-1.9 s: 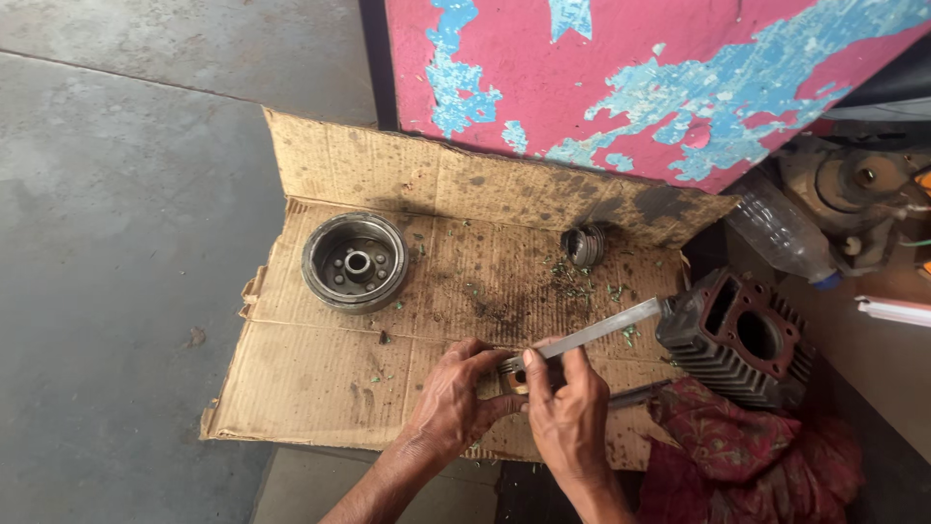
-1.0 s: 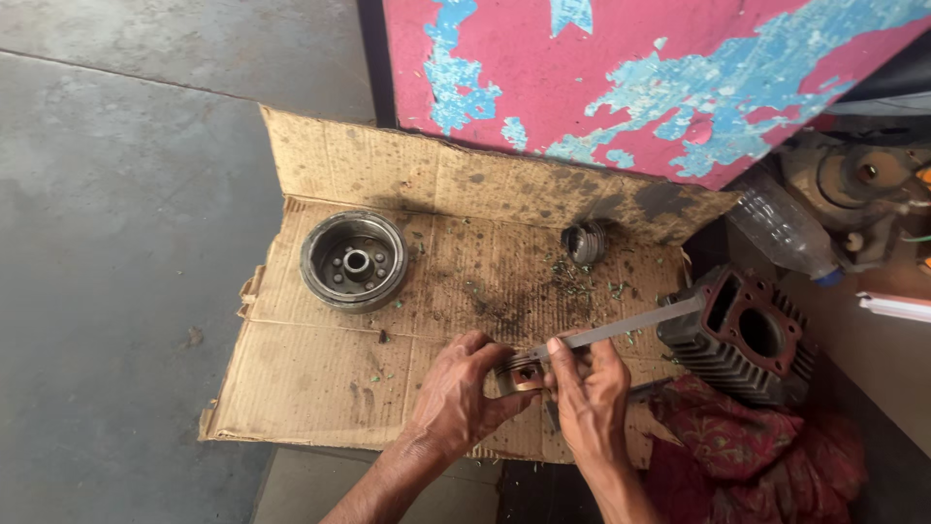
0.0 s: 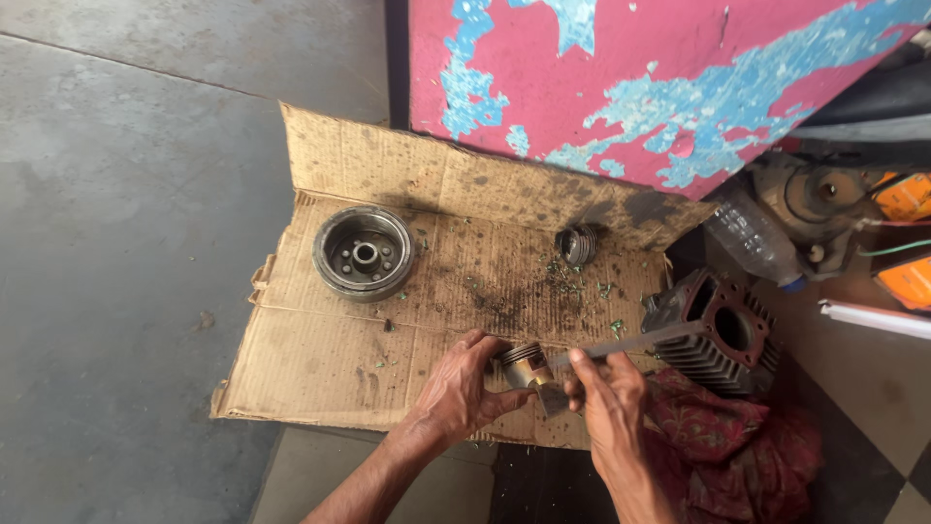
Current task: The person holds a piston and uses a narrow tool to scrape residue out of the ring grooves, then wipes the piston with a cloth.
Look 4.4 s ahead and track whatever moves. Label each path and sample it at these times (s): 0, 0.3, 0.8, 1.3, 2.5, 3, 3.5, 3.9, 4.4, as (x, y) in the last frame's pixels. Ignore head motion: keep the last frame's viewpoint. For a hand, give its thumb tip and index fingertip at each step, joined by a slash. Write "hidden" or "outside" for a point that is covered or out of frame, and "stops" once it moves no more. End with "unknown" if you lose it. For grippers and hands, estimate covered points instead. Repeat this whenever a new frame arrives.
metal piston: (527, 367) (512, 379) (523, 366) (500, 365) (510, 384) (520, 393) (530, 369) (513, 370) (505, 355)
narrow flat metal blade: (626, 345) (632, 384) (533, 463) (574, 493) (549, 494) (545, 475) (539, 438) (566, 404) (630, 350)
left hand: (529, 399)/(507, 352) (505, 400)/(515, 366) (539, 398)/(499, 357) (478, 344)/(497, 351) (482, 360)/(524, 372) (494, 381)/(542, 369) (537, 393)/(518, 355) (533, 388)/(502, 350) (516, 371)/(497, 329)
right hand: (575, 355)/(577, 360) (580, 394)/(575, 403) (566, 426)/(554, 388) (581, 438)/(581, 399) (551, 446)/(549, 425) (532, 440)/(551, 391) (521, 391)/(563, 366) (577, 399)/(578, 352) (586, 358)/(570, 354)

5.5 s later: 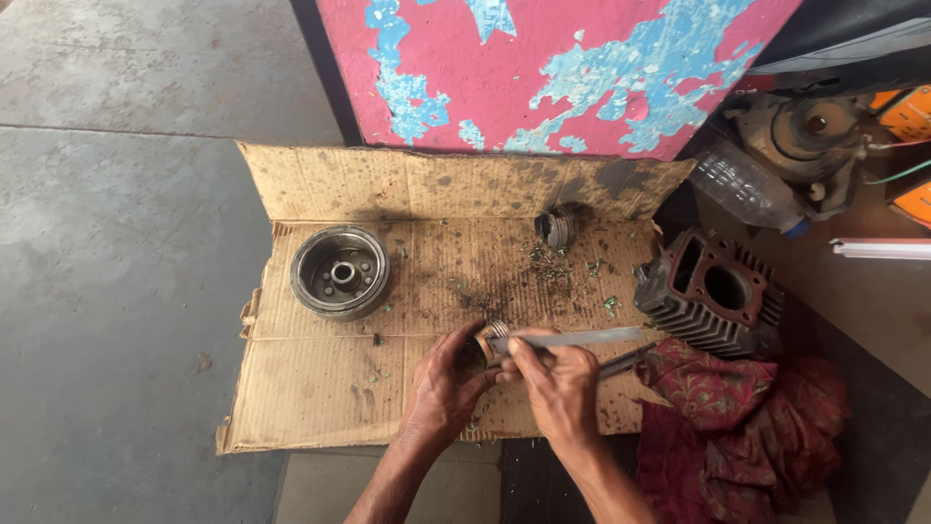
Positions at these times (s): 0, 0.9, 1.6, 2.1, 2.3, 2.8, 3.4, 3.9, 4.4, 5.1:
narrow flat metal blade: (567, 339) (570, 346) (581, 343) (579, 309) (569, 305) (537, 321) (535, 320) (608, 337) (570, 333) (607, 339)
right hand: (519, 345)/(510, 337) (516, 346)/(508, 336) (531, 350)/(526, 344) (527, 323)/(523, 323) (517, 321)/(516, 317) (501, 330)/(501, 319) (502, 326)/(503, 317) (559, 346)/(556, 352) (519, 344)/(515, 335) (561, 344)/(561, 355)

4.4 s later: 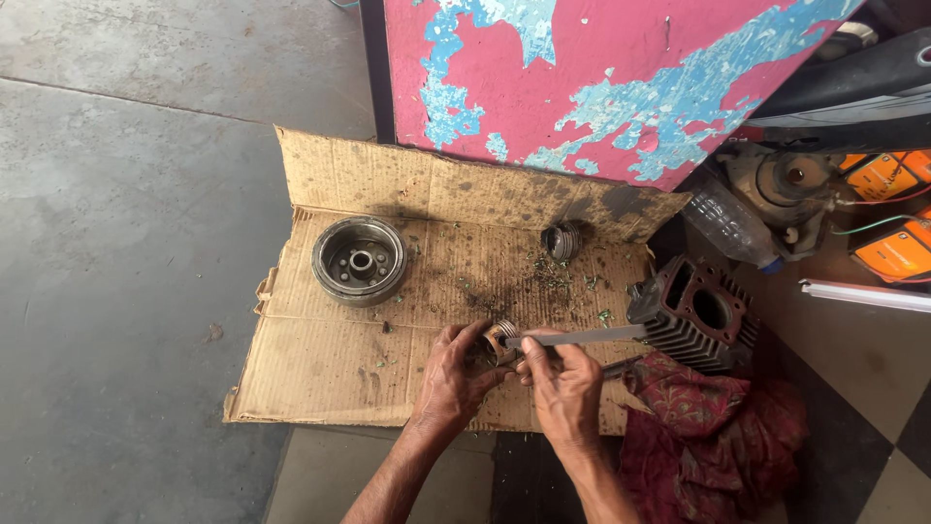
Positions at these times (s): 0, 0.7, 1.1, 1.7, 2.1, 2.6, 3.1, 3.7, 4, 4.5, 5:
metal piston: (496, 345) (496, 342) (496, 340) (497, 337) (494, 338) (494, 336) (495, 336) (486, 329) stops
narrow flat metal blade: (576, 338) (608, 347) (548, 349) (531, 349) (522, 351) (522, 347) (517, 351) (503, 325) (512, 337) (504, 321) (524, 332)
left hand: (507, 375)/(485, 318) (509, 370)/(484, 318) (511, 365)/(486, 318) (503, 357)/(487, 310) (499, 361)/(486, 313) (499, 359)/(485, 312) (502, 357)/(482, 313) (498, 344)/(472, 308) (493, 341)/(472, 306) (494, 341)/(478, 308) (499, 352)/(480, 303)
right hand: (528, 344)/(525, 336) (566, 348)/(564, 359) (550, 379)/(550, 362) (540, 381)/(542, 362) (531, 385)/(533, 362) (531, 382)/(532, 363) (527, 389)/(530, 353) (512, 376)/(517, 334) (517, 386)/(520, 340) (507, 365)/(511, 321) (525, 371)/(531, 334)

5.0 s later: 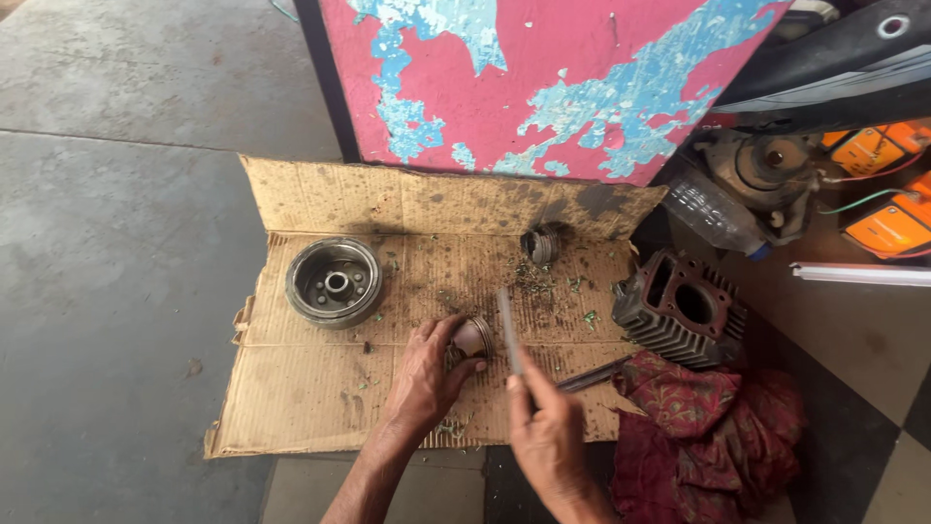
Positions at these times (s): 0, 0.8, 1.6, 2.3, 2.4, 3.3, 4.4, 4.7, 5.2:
narrow flat metal blade: (511, 342) (484, 339) (484, 334) (491, 351) (481, 323) (494, 357) (513, 357) (501, 359) (489, 344)
right hand: (513, 381)/(518, 344) (496, 368)/(497, 331) (493, 379)/(494, 338) (497, 403)/(498, 359) (489, 376)/(493, 338) (501, 398)/(501, 356) (521, 392)/(522, 365) (510, 396)/(513, 361) (499, 390)/(500, 348)

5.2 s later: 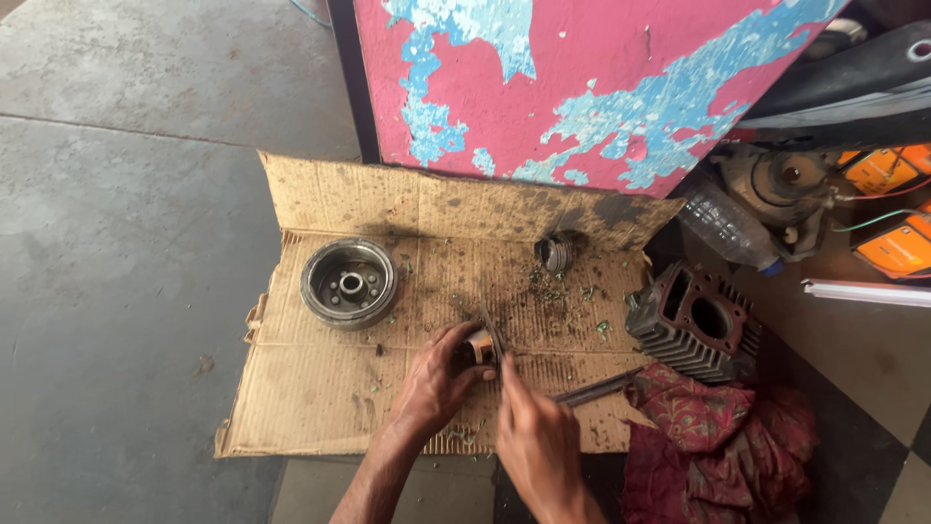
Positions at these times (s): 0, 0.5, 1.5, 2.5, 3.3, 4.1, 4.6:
narrow flat metal blade: (498, 348) (503, 368) (497, 353) (495, 336) (528, 367) (503, 361) (504, 360)
right hand: (507, 394)/(508, 352) (506, 421)/(509, 371) (506, 402)/(508, 361) (501, 386)/(507, 348) (535, 407)/(540, 376) (509, 404)/(515, 367) (505, 414)/(512, 368)

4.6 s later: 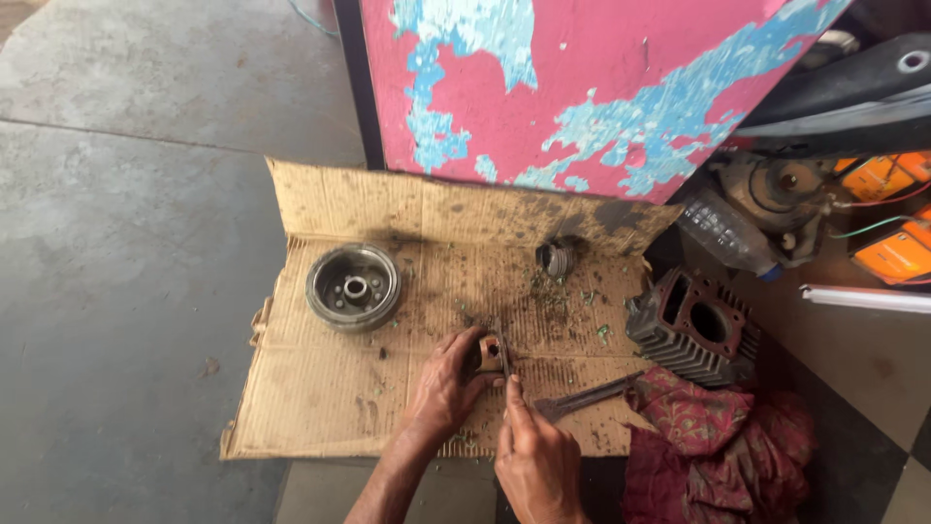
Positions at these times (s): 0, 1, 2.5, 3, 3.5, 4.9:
left hand: (498, 379)/(480, 329) (493, 381)/(478, 327) (497, 373)/(481, 320) (497, 374)/(480, 321) (493, 364)/(476, 323) (496, 353)/(487, 324)
right hand: (507, 419)/(514, 373) (506, 408)/(518, 366) (514, 401)/(522, 367) (510, 417)/(519, 377) (506, 405)/(516, 367) (514, 436)/(525, 400)

